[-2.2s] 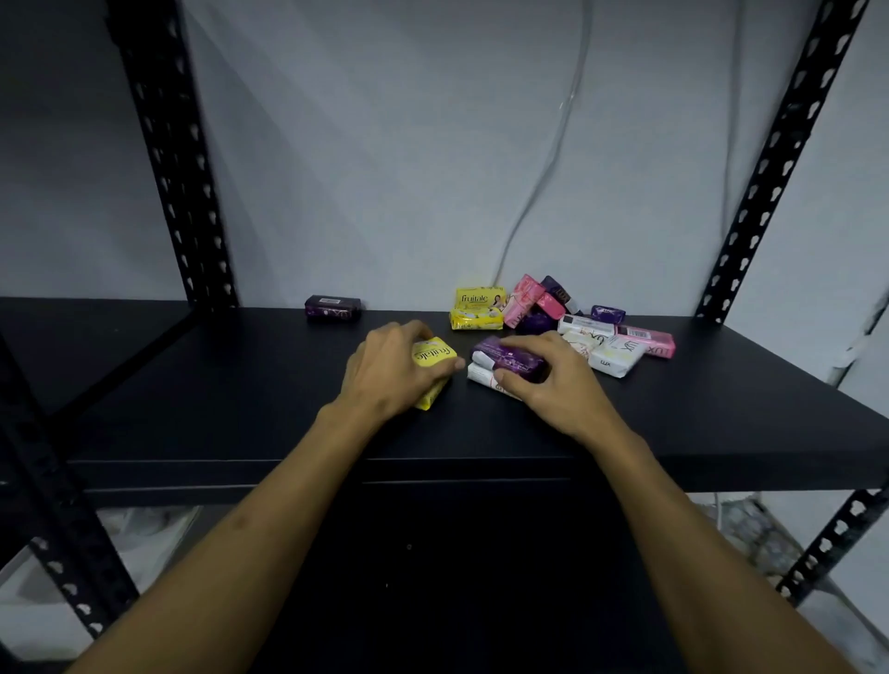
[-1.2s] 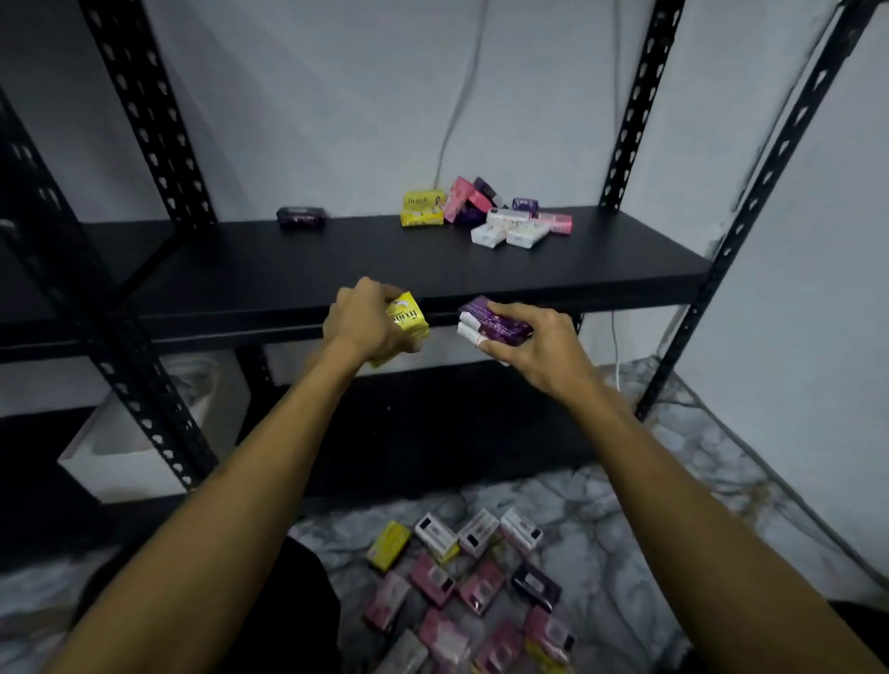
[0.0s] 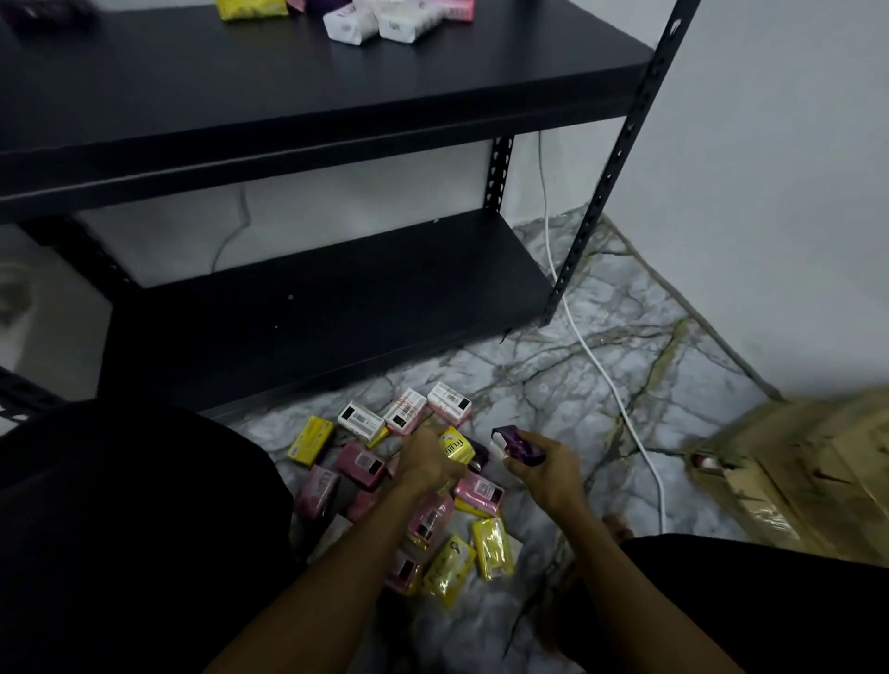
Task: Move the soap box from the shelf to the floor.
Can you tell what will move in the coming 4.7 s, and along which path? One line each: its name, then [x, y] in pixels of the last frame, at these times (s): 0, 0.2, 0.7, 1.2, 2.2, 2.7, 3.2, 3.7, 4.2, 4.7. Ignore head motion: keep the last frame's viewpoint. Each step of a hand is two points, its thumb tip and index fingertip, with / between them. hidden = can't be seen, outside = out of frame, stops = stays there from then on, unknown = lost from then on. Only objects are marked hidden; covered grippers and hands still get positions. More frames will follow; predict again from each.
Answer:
yellow soap box stack: [456, 446] [464, 422] [499, 369] [489, 378] [472, 380] stops
purple and white soap stack: [515, 445] [523, 432] [518, 412] [495, 416] stops
white Lux soap box: [350, 24] [350, 24] [350, 24] [350, 24] [350, 24] [350, 24] [339, 16] [210, 55] [231, 93] [231, 93]
white Lux soap box: [410, 21] [410, 21] [410, 21] [410, 21] [410, 21] [410, 21] [388, 27] [312, 54] [324, 68] [324, 68]
left hand: [467, 473]/[446, 433] [473, 447]/[459, 418] [500, 383]/[500, 356] [492, 388]/[490, 365] [354, 66]/[334, 46] [319, 52]/[291, 21] [324, 33]/[326, 8] [191, 46]/[176, 61] outside [242, 12]/outside
right hand: [506, 468]/[512, 438] [513, 450]/[520, 423] [516, 431]/[519, 402] [489, 434]/[497, 406] [400, 71]/[423, 44] [343, 53]/outside [355, 39]/[379, 4] [297, 60]/[305, 55] outside outside

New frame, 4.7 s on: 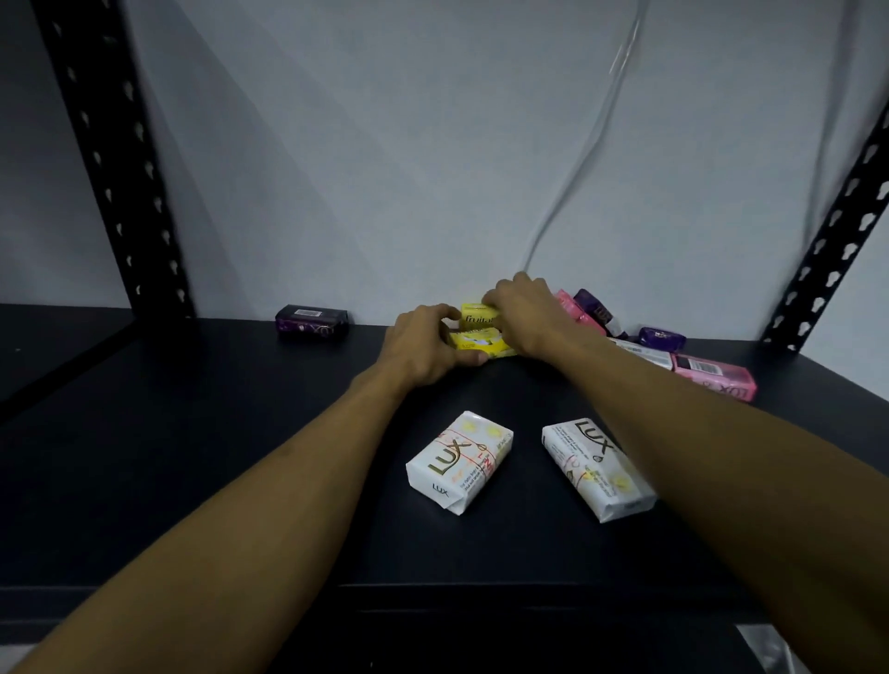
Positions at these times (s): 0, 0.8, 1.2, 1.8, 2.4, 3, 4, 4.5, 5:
white Lux soap box: [460, 460] [460, 460] [474, 463] [481, 516] outside hidden hidden hidden hidden
white Lux soap box: [597, 468] [597, 468] [578, 476] [585, 494] outside hidden hidden hidden hidden
yellow soap box: [479, 343] [457, 426] [496, 437] [499, 519] outside outside outside outside outside
yellow soap box: [478, 317] [602, 430] [586, 436] [600, 468] outside outside outside stops
left hand: [486, 356]/[458, 316] [470, 454]/[431, 403] [512, 482]/[498, 388] [511, 556]/[496, 437] outside outside outside unknown
right hand: [508, 315]/[493, 305] [638, 419]/[622, 417] [584, 466]/[580, 416] [600, 521]/[601, 454] outside outside outside outside outside

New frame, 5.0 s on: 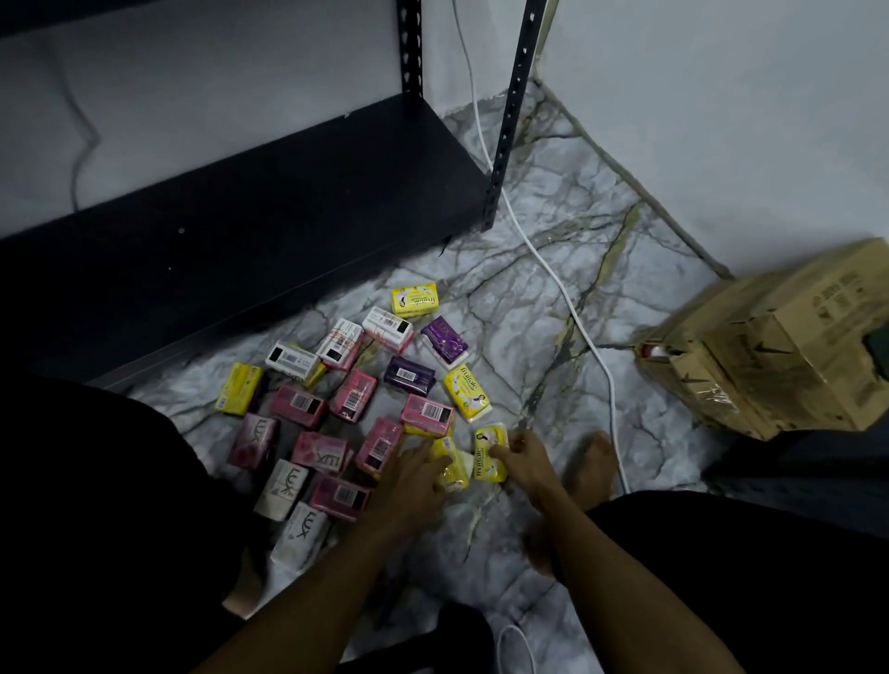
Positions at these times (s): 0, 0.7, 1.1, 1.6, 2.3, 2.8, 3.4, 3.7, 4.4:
left hand: [445, 490]/[450, 458] [420, 398]/[413, 358] [198, 149]/[168, 106] outside outside outside outside outside outside
right hand: [493, 458]/[505, 451] [488, 352]/[499, 339] [300, 137]/[310, 94] outside outside outside outside outside outside

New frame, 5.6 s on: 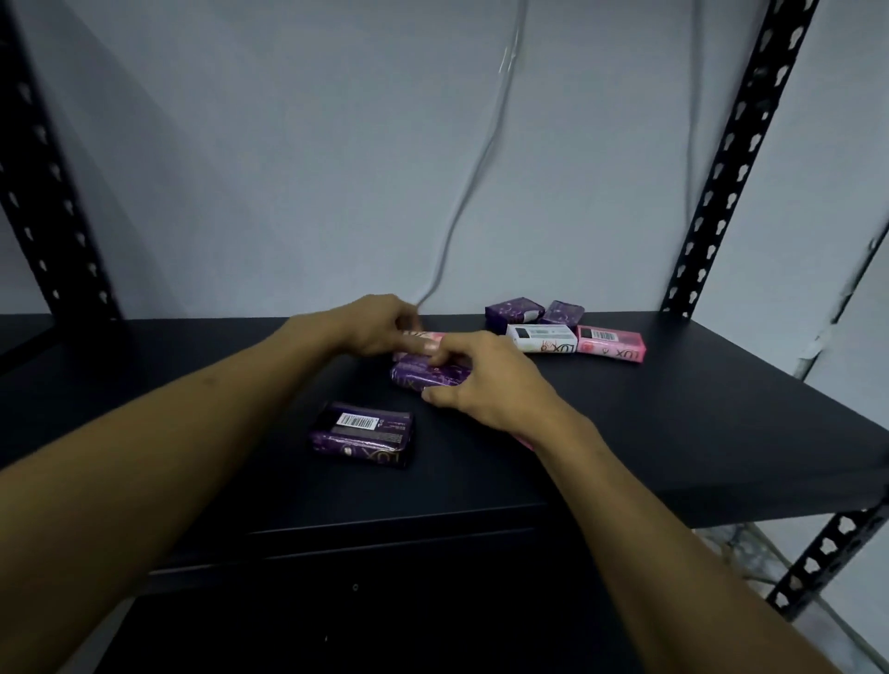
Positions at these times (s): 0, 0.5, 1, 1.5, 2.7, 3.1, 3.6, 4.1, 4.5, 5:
dark purple soap box: [363, 432] [363, 432] [366, 450] [379, 508] hidden hidden hidden hidden hidden hidden
pink Lux soap box: [513, 408] [513, 408] [481, 443] [528, 584] hidden hidden hidden hidden hidden hidden
pink Lux soap box: [424, 341] [365, 326] [363, 433] [344, 511] outside outside hidden hidden hidden hidden
purple soap box: [426, 371] [452, 314] [491, 431] [564, 625] outside outside outside hidden hidden hidden
left hand: [432, 350]/[415, 343] [376, 311]/[365, 314] [386, 451]/[387, 393] [382, 529]/[351, 427] outside outside outside outside [564, 572]/[504, 504] [529, 404]/[496, 386]
right hand: [423, 395]/[427, 366] [449, 338]/[463, 301] [483, 439]/[498, 408] [524, 555]/[546, 500] outside outside outside outside [653, 592]/[690, 567] [576, 411]/[599, 396]

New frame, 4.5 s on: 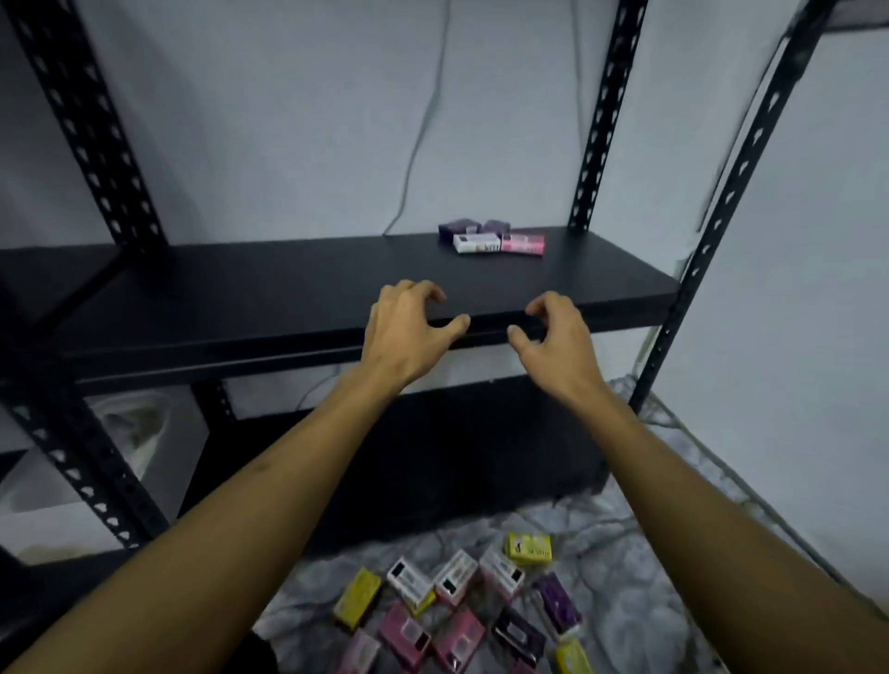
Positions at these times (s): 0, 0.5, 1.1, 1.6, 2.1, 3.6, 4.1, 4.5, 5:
white Lux soap box: [476, 243] [476, 243] [476, 243] [469, 250] [450, 268] [432, 278] [432, 278] [447, 281] [416, 313]
pink Lux soap box: [522, 243] [522, 243] [522, 243] [502, 252] [504, 269] [515, 281] [515, 281] [503, 288] [488, 324]
purple soap box: [458, 229] [458, 229] [458, 229] [458, 229] [458, 229] [404, 244] [432, 248] [448, 258] [412, 292]
purple soap box: [496, 228] [496, 228] [496, 228] [496, 228] [496, 228] [529, 254] [533, 240] [504, 266] [487, 299]
left hand: [467, 317]/[442, 301] [464, 275]/[445, 270] [479, 255]/[472, 228] [469, 257]/[462, 244] [455, 273]/[442, 265] [415, 251]/[388, 254] [429, 251]/[407, 225] [462, 280]/[438, 253] [425, 321]/[395, 284]
right hand: [510, 329]/[527, 317] [492, 276]/[510, 272] [499, 253]/[520, 239] [494, 258]/[510, 253] [505, 277]/[511, 271] [524, 266]/[540, 255] [527, 253]/[539, 228] [496, 286]/[496, 260] [473, 319]/[486, 285]

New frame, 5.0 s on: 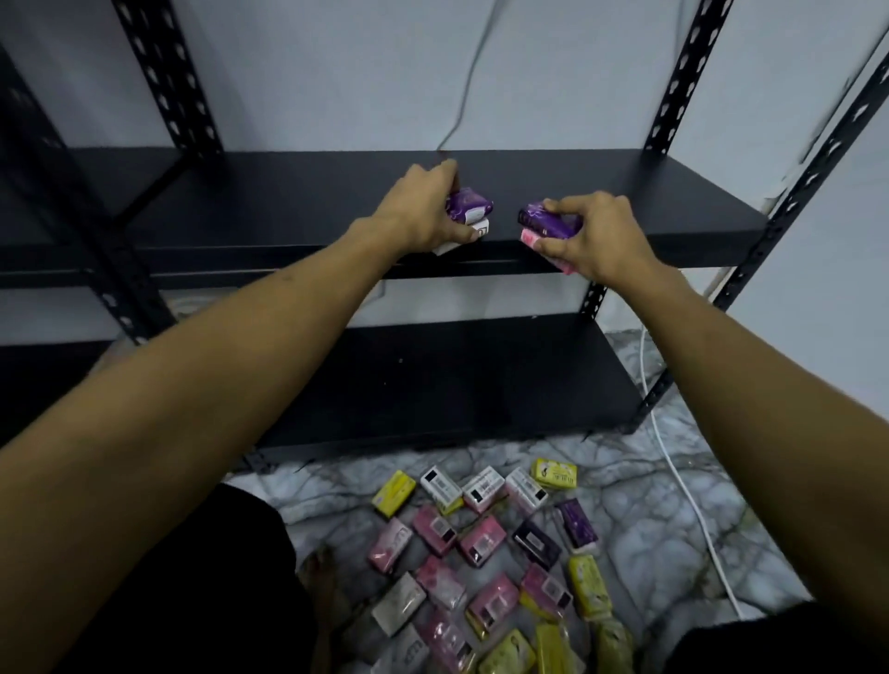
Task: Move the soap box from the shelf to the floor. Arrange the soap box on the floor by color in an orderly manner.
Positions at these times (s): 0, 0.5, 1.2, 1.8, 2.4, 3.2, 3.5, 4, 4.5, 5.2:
white Lux soap box: [469, 232] [354, 527] [345, 536] [339, 542] stops
pink Lux soap box: [545, 249] [407, 540] hidden hidden [362, 607] [362, 607] [362, 607] [362, 607] [362, 607] hidden
purple soap box: [468, 207] [339, 519] [346, 518] [333, 524] stops
purple soap box: [547, 221] [406, 513] hidden hidden [339, 586] [339, 586] [339, 586] [339, 586] [339, 586] hidden
pink Lux soap box: [492, 603] [492, 603] [492, 603] [492, 603] [492, 603] [492, 603] [498, 575] [506, 579] [518, 576] [602, 546]
pink Lux soap box: [547, 589] [547, 589] [547, 589] [547, 589] [547, 589] [547, 589] [543, 580] [535, 583] [534, 572] [613, 528]
left hand: [480, 240]/[451, 198] [354, 540]/[331, 517] [346, 531]/[340, 500] [413, 524]/[395, 487] [504, 663]/[499, 634] [498, 618]/[494, 577] [500, 593]/[497, 570] [503, 582]/[503, 572] [531, 579]/[515, 565] [591, 522]/[583, 505]
right hand: [530, 241]/[548, 205] [394, 538]/[401, 507] [328, 595]/[329, 573] [429, 591]/[435, 572] [549, 659]/[557, 647] [546, 617]/[555, 583] [555, 594]/[552, 580] [549, 593]/[544, 592] [545, 583]/[541, 583] [617, 530]/[612, 533]

